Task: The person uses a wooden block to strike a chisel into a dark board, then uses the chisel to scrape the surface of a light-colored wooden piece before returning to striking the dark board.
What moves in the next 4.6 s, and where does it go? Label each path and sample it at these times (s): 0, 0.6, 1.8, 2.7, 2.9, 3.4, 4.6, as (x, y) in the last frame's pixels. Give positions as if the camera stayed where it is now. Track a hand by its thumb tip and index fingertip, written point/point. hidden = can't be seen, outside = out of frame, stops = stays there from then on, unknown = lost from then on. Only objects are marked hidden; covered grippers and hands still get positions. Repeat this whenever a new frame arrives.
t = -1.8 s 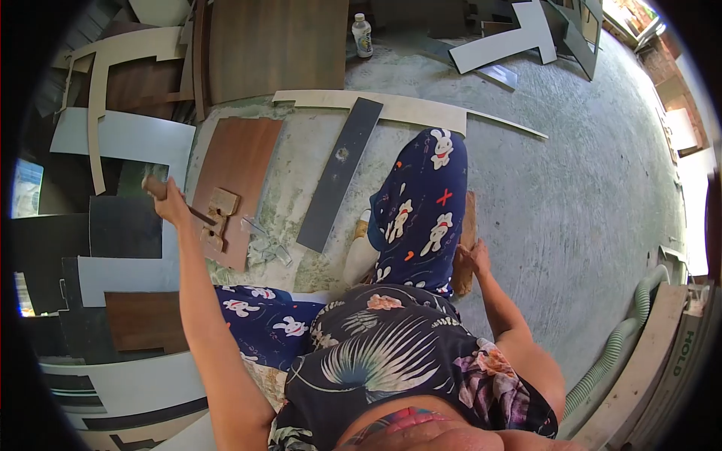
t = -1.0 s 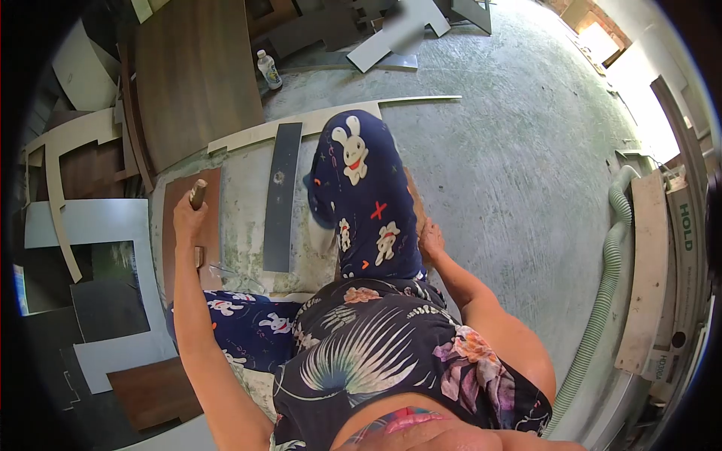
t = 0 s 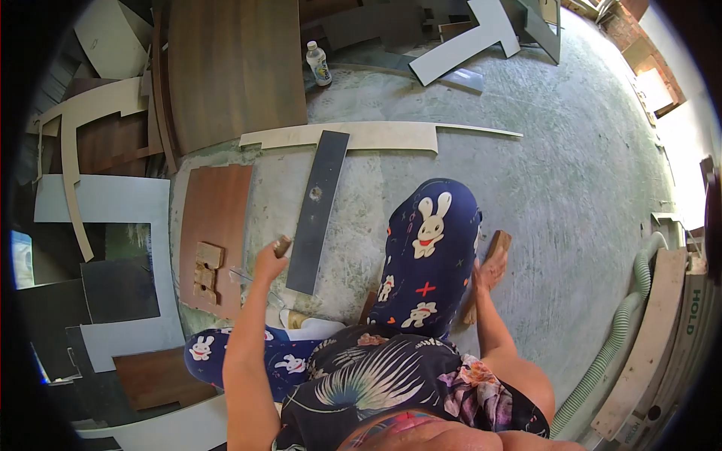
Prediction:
wooden-handled chisel: (276, 254) (305, 260) (307, 271) (306, 278) (306, 278) (307, 276) (287, 262)
long wooden block: (486, 274) hidden hidden (494, 247) (494, 247) hidden (488, 275)
notched cream wooden strip: (375, 135) (369, 131) (365, 162) hidden hidden (362, 183) (362, 183)
left hand: (284, 257)/(280, 245) (317, 263)/(294, 243) (320, 269)/(292, 244) (318, 276)/(293, 250) (318, 278)/(293, 252) (317, 278)/(292, 252) (298, 256)/(279, 251)
right hand: (476, 260)/(504, 247) (407, 156)/(403, 122) (408, 185)/(405, 152) unknown

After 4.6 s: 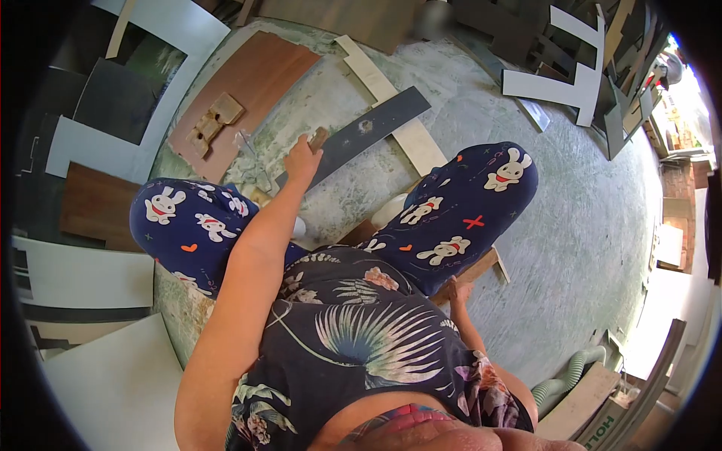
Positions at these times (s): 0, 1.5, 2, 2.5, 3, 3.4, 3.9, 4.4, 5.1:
wooden-handled chisel: (307, 151) (298, 96) (316, 98) (330, 95) (315, 92) (315, 95) (332, 97) (336, 97) (313, 95)
long wooden block: (465, 277) (670, 195) (490, 51) (436, 77) (637, 82) (618, 94) (534, 177) (645, 247) (543, 188)
left hand: (321, 152)/(306, 137) (299, 83)/(289, 92) (315, 80)/(311, 88) (334, 79)/(329, 85) (315, 73)/(310, 81) (319, 78)/(314, 85) (338, 82)/(332, 87) (342, 89)/(334, 89) (319, 82)/(307, 86)
right hand: (448, 276)/(467, 283) (675, 188)/(673, 183) (491, 42)/(484, 38) (438, 69)/(437, 70) unknown

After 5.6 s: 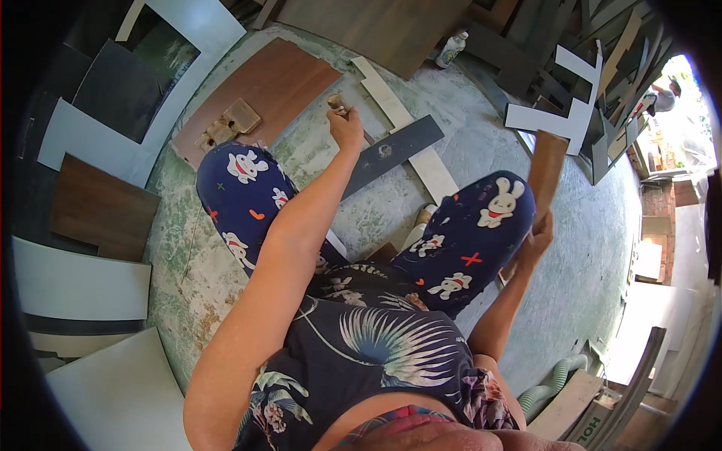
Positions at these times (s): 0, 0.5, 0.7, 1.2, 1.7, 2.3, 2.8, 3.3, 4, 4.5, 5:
wooden-handled chisel: (347, 117) (375, 124) (381, 136) (393, 144) (397, 144) (396, 139) (397, 139) (406, 143) (404, 150) (411, 149) (407, 143)
long wooden block: (538, 203) (628, 194) (552, 121) (448, 110) (428, 88) (444, 145) (435, 171) (455, 157) (435, 185) (450, 164) (449, 163)
left hand: (354, 108)/(339, 110) (387, 122)/(374, 117) (395, 137)/(382, 131) (404, 151)/(392, 133) (405, 151)/(397, 132) (409, 143)/(402, 130) (413, 142)/(405, 127) (417, 151)/(413, 134) (416, 156)/(412, 143) (423, 154)/(418, 142) (418, 145)/(415, 135)
right hand: (525, 218)/(542, 206) (641, 190)/(649, 163) (540, 136)/(552, 114) (442, 120)/(449, 108) (416, 113)/(433, 94) (433, 165)/(450, 148) (429, 178)/(442, 166) (443, 171)/(457, 159) (431, 184)/(439, 178) (441, 172)/(452, 163) (441, 171)/(452, 160)

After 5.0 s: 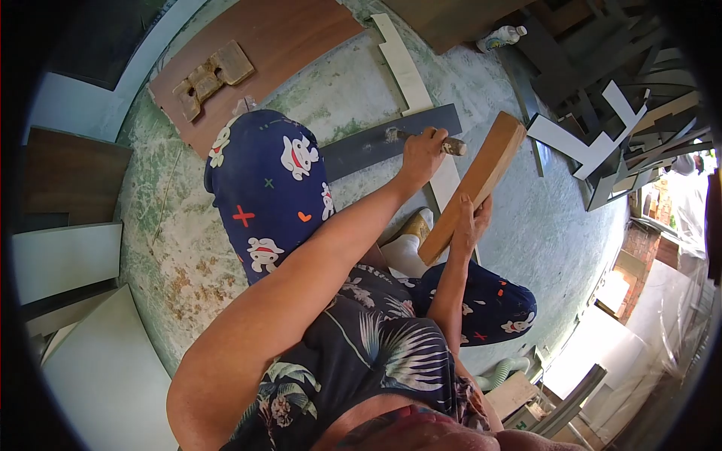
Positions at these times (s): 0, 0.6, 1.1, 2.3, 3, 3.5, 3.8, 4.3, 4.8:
wooden-handled chisel: (432, 141) (430, 138) (423, 136) (422, 133) (395, 99) (380, 102) (398, 112) (408, 117) (415, 128)
long wooden block: (476, 186) (476, 185) (455, 186) (453, 184) (482, 184) (490, 192) (489, 190) (481, 182) (456, 163)
left hand: (443, 146)/(443, 137) (441, 141)/(440, 132) (439, 145)/(437, 132) (439, 139)/(437, 123) (411, 92)/(392, 84) (394, 93)/(374, 79) (414, 110)/(401, 97) (423, 119)/(412, 111) (431, 132)/(426, 120)
right hand: (467, 195)/(478, 182) (466, 195)/(477, 182) (450, 195)/(461, 186) (444, 192)/(460, 179) (470, 195)/(480, 184) (482, 199)/(489, 191) (481, 196)/(488, 188) (472, 189)/(483, 180) (441, 187)/(473, 166)

